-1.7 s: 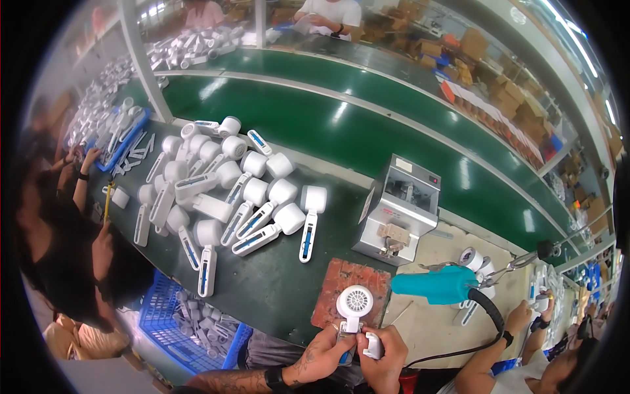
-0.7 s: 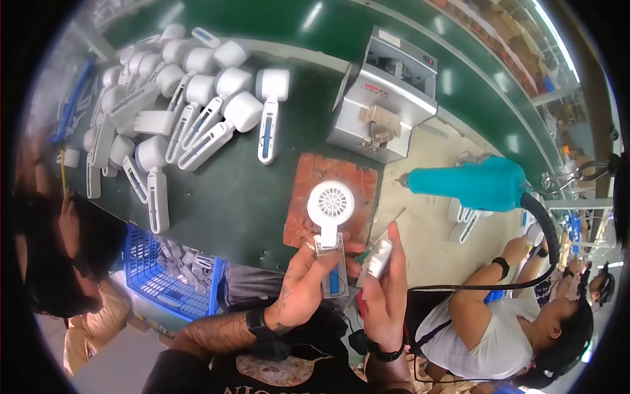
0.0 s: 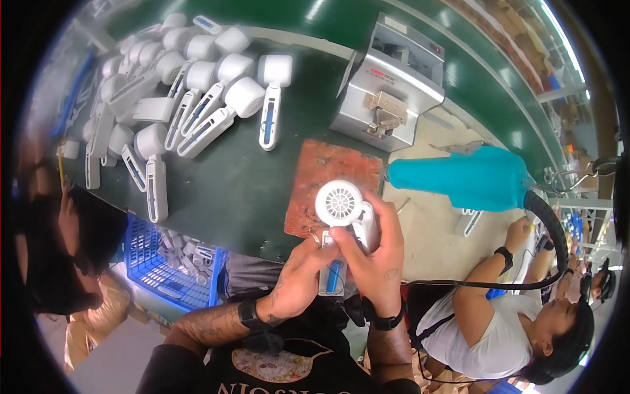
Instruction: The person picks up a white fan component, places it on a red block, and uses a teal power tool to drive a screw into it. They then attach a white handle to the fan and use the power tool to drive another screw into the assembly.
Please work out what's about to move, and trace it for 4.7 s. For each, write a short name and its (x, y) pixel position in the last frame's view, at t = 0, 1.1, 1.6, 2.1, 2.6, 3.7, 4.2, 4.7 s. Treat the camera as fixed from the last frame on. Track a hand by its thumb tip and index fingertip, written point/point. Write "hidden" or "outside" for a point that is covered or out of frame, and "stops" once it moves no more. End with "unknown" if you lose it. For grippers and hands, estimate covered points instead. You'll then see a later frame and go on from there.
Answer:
white handheld fan: (337, 225) (320, 229) (331, 226) (333, 216) (335, 217) (323, 218) (328, 216) (337, 207)
white slotted handle cover: (365, 229) (365, 271) (366, 265) (368, 253) (369, 253) (350, 246) (353, 261) (387, 253)
left hand: (335, 244)/(348, 232) (318, 246)/(335, 227) (332, 247)/(335, 229) (325, 235)/(341, 227) (339, 240)/(349, 231) (323, 239)/(333, 225) (325, 239)/(332, 228) (340, 224)/(358, 216)
right hand: (336, 230)/(360, 193) (343, 261)/(353, 246) (346, 248)/(356, 242) (342, 248)/(359, 238) (349, 247)/(364, 236) (337, 247)/(355, 234) (338, 253)/(353, 238) (359, 267)/(391, 218)

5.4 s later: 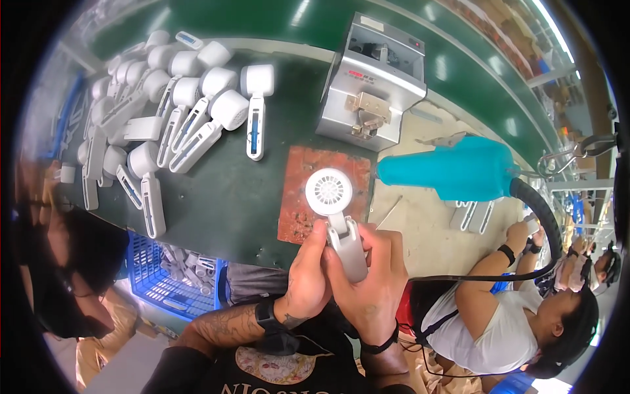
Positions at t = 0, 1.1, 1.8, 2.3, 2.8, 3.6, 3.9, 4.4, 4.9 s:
white handheld fan: (337, 219) (318, 217) (310, 209) (308, 201) (337, 203) (368, 200) stops
white slotted handle cover: (349, 252) (332, 253) (321, 242) (317, 238) (323, 210) hidden hidden hidden hidden
teal electric screwdriver: (451, 169) (451, 169) (451, 169) (451, 169) (463, 169) (520, 252) (505, 213) (493, 201) (484, 197)
left hand: (315, 223)/(354, 219) (320, 233)/(339, 211) (284, 211)/(318, 191) (303, 211)/(327, 193) (323, 224)/(328, 192) (357, 209)/(372, 185) stops
right hand: (335, 252)/(363, 230) (322, 277)/(358, 252) (320, 274)/(327, 269) (324, 270)/(334, 266) (429, 171)/(453, 138) (518, 267)/(489, 220) (514, 221)/(479, 176) (499, 199)/(475, 165) (481, 192)/(463, 170)

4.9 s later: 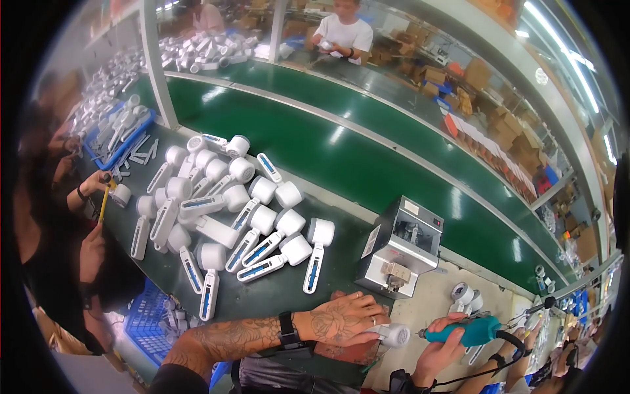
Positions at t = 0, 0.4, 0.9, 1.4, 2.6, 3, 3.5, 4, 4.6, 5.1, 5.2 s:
white handheld fan: (380, 332) (377, 333) (385, 328) (381, 330) (382, 329) (381, 327) (384, 327) (380, 327) (382, 348) (290, 258) (257, 247)
white slotted handle cover: hidden hidden hidden hidden hidden hidden hidden hidden (368, 349) (279, 286) (250, 275)
teal electric screwdriver: (464, 332) (474, 316) (461, 272) (449, 286) (445, 309) (451, 274) (461, 335) (447, 339) outside outside (446, 390)
left hand: (374, 337)/(387, 320) (374, 337)/(389, 319) (373, 337)/(385, 320) (368, 339)/(383, 321) (370, 335)/(380, 317) (370, 334)/(380, 318) (369, 330)/(383, 313) (366, 332)/(379, 317) (362, 352)/(375, 338) (267, 255)/(291, 284) (235, 244)/(261, 274)
right hand: (464, 328)/(455, 313) (477, 317)/(460, 296) (452, 268)/(436, 257) (434, 284)/(424, 272) (430, 306)/(420, 299) (432, 268)/(424, 259) (450, 332)/(432, 305) (431, 335)/(419, 319) (442, 393)/(436, 374) outside/(429, 381) outside/(432, 380)

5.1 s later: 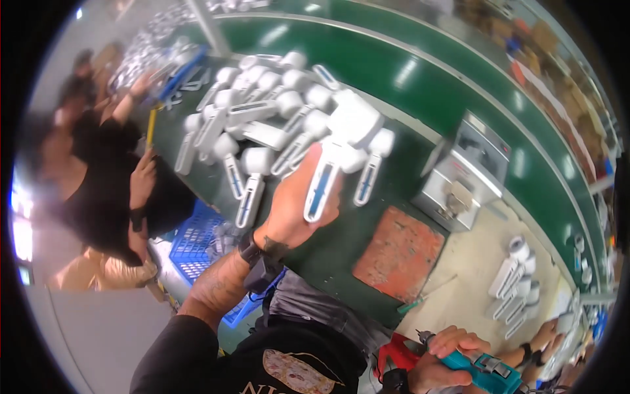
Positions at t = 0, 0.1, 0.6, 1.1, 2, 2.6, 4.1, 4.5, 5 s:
white handheld fan: (337, 153) (301, 140) (235, 127) (228, 98) (188, 110) (185, 115) stops
white slotted handle cover: (322, 187) (261, 174) (198, 140) (192, 110) hidden hidden (119, 138) (119, 138) hidden
teal electric screwdriver: (477, 367) (477, 362) (470, 346) (439, 335) hidden hidden hidden (449, 337) (519, 327)
white handheld fan: (509, 264) (509, 264) (509, 264) (509, 264) (509, 264) (509, 264) (507, 244) (472, 273) (439, 264)
left hand: (312, 150)/(336, 186) (278, 139)/(304, 173) (237, 142)/(252, 129) (230, 113)/(240, 109) (191, 115)/(192, 111) (195, 105)/(190, 114) (506, 266)/(505, 255) (456, 284)/(465, 261) (423, 270)/(438, 252)
right hand: (467, 386)/(467, 342) (465, 373)/(471, 341) (464, 373)/(463, 321) (462, 340)/(453, 323) (454, 339)/(447, 321) (457, 343)/(454, 321) (458, 378)/(453, 350) (488, 354)/(484, 317) (523, 342)/(503, 298)

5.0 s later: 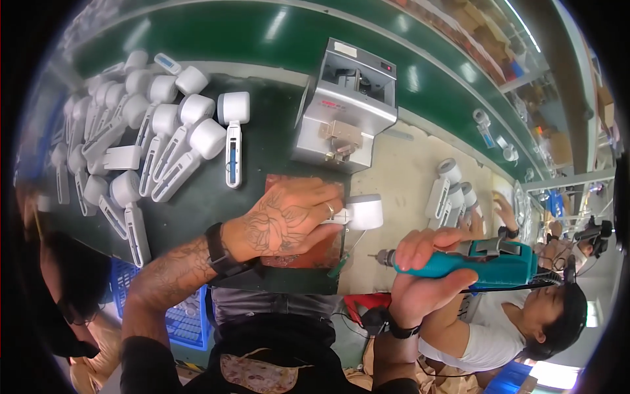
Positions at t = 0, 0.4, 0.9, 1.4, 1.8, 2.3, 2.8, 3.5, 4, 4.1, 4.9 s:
teal electric screwdriver: (467, 264) (434, 218) (423, 217) (423, 212) (425, 214) (434, 128) (421, 154) (433, 186) (439, 174) (446, 162) (425, 145)
white handheld fan: (346, 214) (334, 219) (330, 219) (330, 222) (330, 219) (336, 217) (335, 213) (352, 215) (345, 213) (348, 213) (340, 214)
left hand: (332, 228)/(340, 204) (330, 229)/(331, 206) (326, 231)/(326, 208) (324, 230)/(314, 216) (327, 231)/(330, 207) (327, 229)/(334, 201) (324, 225)/(332, 194) (338, 225)/(340, 199) (335, 223)/(335, 195) (334, 224)/(336, 196) (329, 222)/(329, 197)
right hand: (478, 281)/(434, 234) (442, 232)/(391, 176) (429, 231)/(383, 173) (414, 230)/(371, 170) (415, 232)/(373, 171) (415, 112)/(388, 104) (390, 148)/(371, 135) (420, 178)/(399, 176) (443, 157)/(410, 146) (443, 152)/(418, 135) (415, 134)/(391, 119)

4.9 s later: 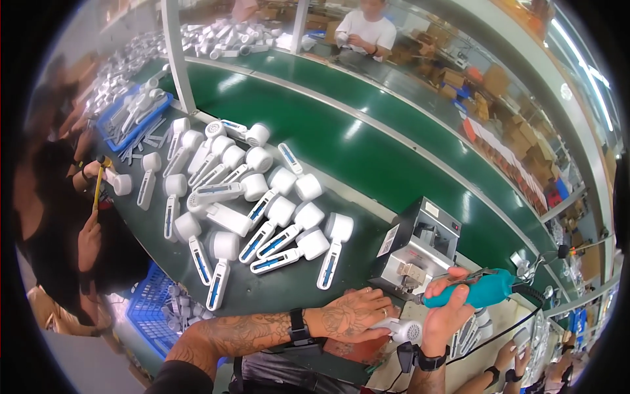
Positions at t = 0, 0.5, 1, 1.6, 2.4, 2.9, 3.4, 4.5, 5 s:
teal electric screwdriver: (471, 291) (478, 276) (464, 273) (463, 334) (460, 331) (399, 382) outside (465, 384) (465, 346)
white handheld fan: (395, 327) (393, 320) (392, 324) (393, 324) (398, 329) (187, 219) hidden hidden hidden
white handheld fan: (454, 296) (454, 296) (454, 296) (454, 296) (454, 296) (454, 296) (454, 296) (422, 327) (396, 331)
left hand: (387, 331)/(391, 313) (383, 325)/(396, 309) (381, 331)/(395, 315) (380, 328)/(395, 311) (387, 335)/(396, 319) (192, 243)/(183, 227) (204, 201)/(204, 184) (414, 332)/(417, 320) (384, 340)/(392, 325)
right hand: (466, 284)/(454, 270) (473, 269)/(461, 246) (447, 265)/(437, 260) (455, 337)/(441, 310) (459, 330)/(444, 318) outside/(447, 374) outside/(426, 375) (458, 391)/(448, 361) (465, 357)/(447, 315)

